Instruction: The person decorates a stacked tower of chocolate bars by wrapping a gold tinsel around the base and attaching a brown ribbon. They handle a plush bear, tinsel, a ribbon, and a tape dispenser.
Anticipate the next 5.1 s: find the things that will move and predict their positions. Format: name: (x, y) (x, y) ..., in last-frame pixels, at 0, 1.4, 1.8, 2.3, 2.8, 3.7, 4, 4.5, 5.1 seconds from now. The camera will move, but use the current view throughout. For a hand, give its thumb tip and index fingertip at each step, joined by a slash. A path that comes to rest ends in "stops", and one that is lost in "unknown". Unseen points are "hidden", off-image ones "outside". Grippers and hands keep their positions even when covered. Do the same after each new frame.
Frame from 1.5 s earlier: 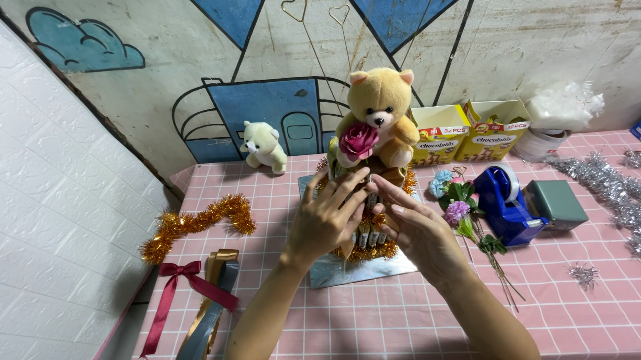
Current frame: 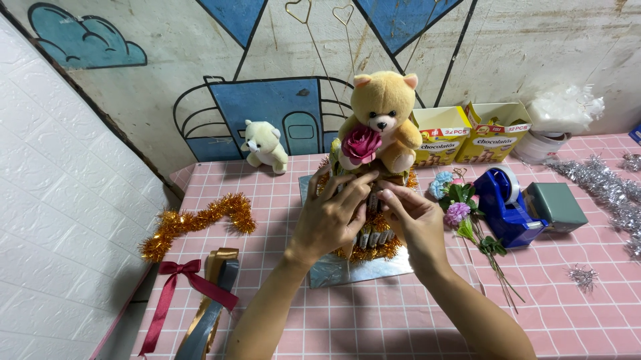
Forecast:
left hand: (366, 204)/(372, 190) (371, 193)/(376, 185) (368, 189)/(376, 181) (369, 190)/(376, 183) (368, 198)/(378, 189) (372, 195)/(379, 192) (373, 197)/(375, 192) (367, 192)/(374, 192) (370, 188)/(371, 191)
right hand: (385, 197)/(384, 184) (379, 199)/(403, 215) (374, 200)/(396, 218) (379, 194)/(398, 211) (381, 204)/(406, 222) (397, 208)/(411, 205) (397, 211)/(404, 209) (396, 195)/(400, 187) (400, 191)/(406, 187)

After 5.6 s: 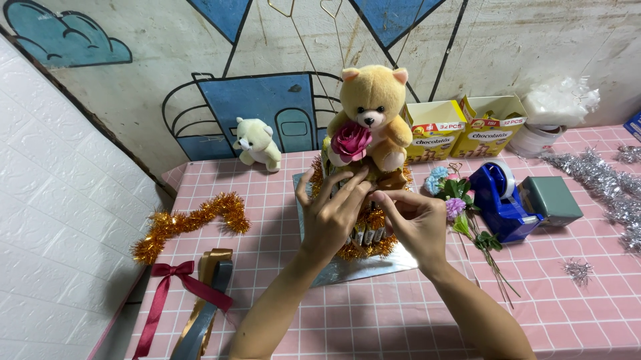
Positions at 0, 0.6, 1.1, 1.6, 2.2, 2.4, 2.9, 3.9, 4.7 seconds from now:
brown satin ribbon bow: (379, 180) (375, 186) (374, 195) (375, 194) (369, 180) (370, 178) (375, 175) stops
left hand: (367, 188)/(371, 186) (377, 199)/(370, 185) (374, 200)/(368, 199) (370, 201)/(367, 196) (369, 182)/(369, 184) (373, 186)/(367, 190) (367, 181)/(370, 180) (364, 179)/(371, 172) (368, 180)/(369, 164)
right hand: (372, 195)/(369, 199) (380, 190)/(374, 190) (377, 192)/(372, 191) (381, 180)/(376, 174) (374, 172)/(373, 168) (373, 175)/(373, 170) (375, 192)/(372, 187) (377, 194)/(375, 192) (378, 194)/(377, 202)

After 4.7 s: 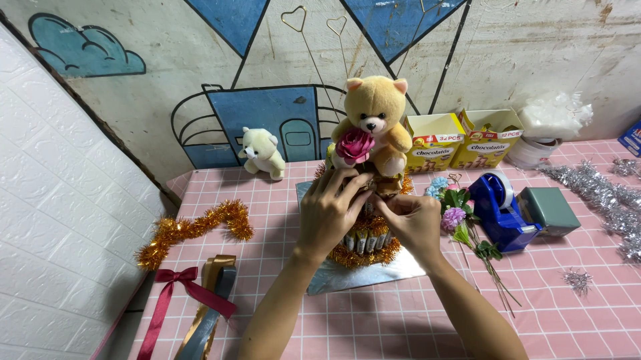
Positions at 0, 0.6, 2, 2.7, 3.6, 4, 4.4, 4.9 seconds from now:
brown satin ribbon bow: (377, 184) (373, 184) (369, 182) (367, 186) (365, 184) (358, 191) stops
left hand: (369, 190)/(370, 175) (361, 199)/(364, 183) (361, 198)/(362, 186) (362, 199)/(360, 187) (357, 211)/(359, 184) (353, 211)/(328, 177) (205, 260)/(208, 255) (170, 282)/(173, 277)
right hand: (379, 203)/(378, 211) (386, 205)/(379, 193) (386, 211)/(373, 188) (381, 199)/(382, 183) (383, 213)/(378, 191) (383, 214)/(374, 188) stops

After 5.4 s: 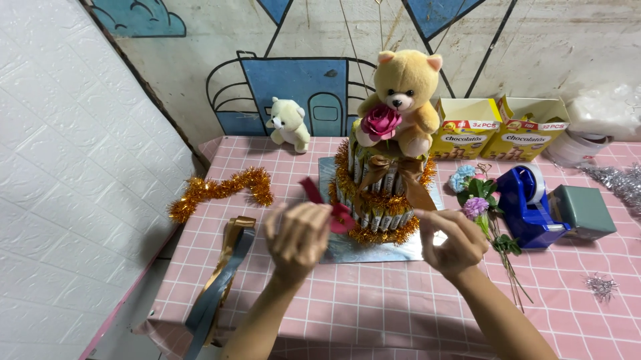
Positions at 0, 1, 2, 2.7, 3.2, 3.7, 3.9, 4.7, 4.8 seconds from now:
dark red ribbon bow: (330, 213) (391, 213) (390, 211) (391, 212) (392, 211) (390, 211) (392, 211) stops
left hand: (324, 214)/(327, 210) (371, 221)/(378, 219) (378, 234)/(390, 222) (376, 233)/(388, 219) stops
right hand: (424, 219)/(417, 215) (409, 223)/(406, 211) (411, 228)/(409, 211) (410, 233)/(408, 211) (416, 232)/(410, 221) (525, 196)/(532, 201) (552, 207)/(555, 213) (556, 218)/(563, 226) (557, 219)/(565, 226)

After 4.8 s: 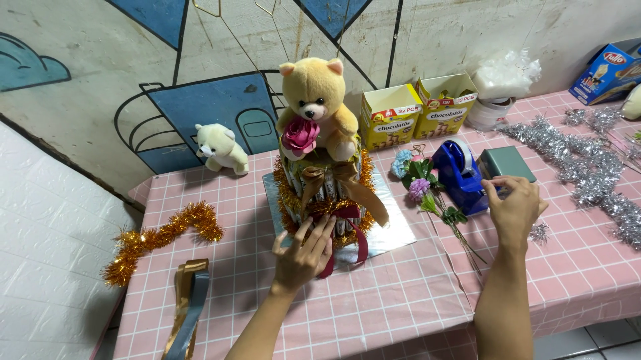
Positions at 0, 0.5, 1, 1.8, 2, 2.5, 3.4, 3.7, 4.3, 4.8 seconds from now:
piece of clear tape: hidden (487, 191) (488, 195) (509, 193) (474, 185) (336, 234) (338, 227) stops
right hand: (483, 181)/(490, 185) (491, 190)/(495, 197) (493, 200)/(498, 204) (516, 195)/(519, 199) (478, 184)/(481, 183) (340, 242)/(336, 230) (342, 244)/(339, 216) (354, 235)/(346, 224) (347, 246)/(340, 226) (342, 250)/(338, 222)

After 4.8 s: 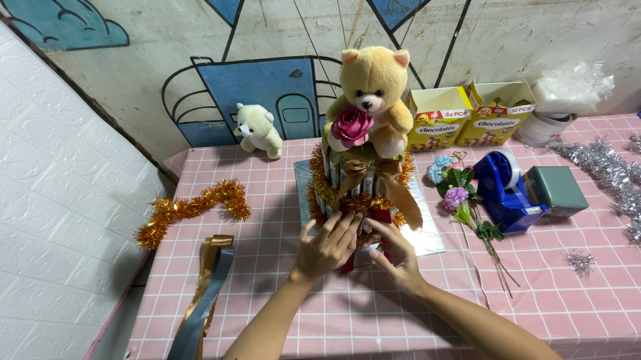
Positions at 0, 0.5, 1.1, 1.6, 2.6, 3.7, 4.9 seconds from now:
left hand: (354, 233)/(358, 217) (351, 234)/(366, 220) (346, 221)/(362, 215) (332, 218)/(360, 216) (353, 227)/(361, 218) (345, 229)/(356, 218) (346, 226)/(357, 217)
right hand: (370, 250)/(369, 221) (369, 249)/(369, 217) (370, 247)/(369, 216) (369, 245)/(370, 215) (369, 236)/(363, 220) (379, 231)/(371, 221) (380, 227)/(369, 217)

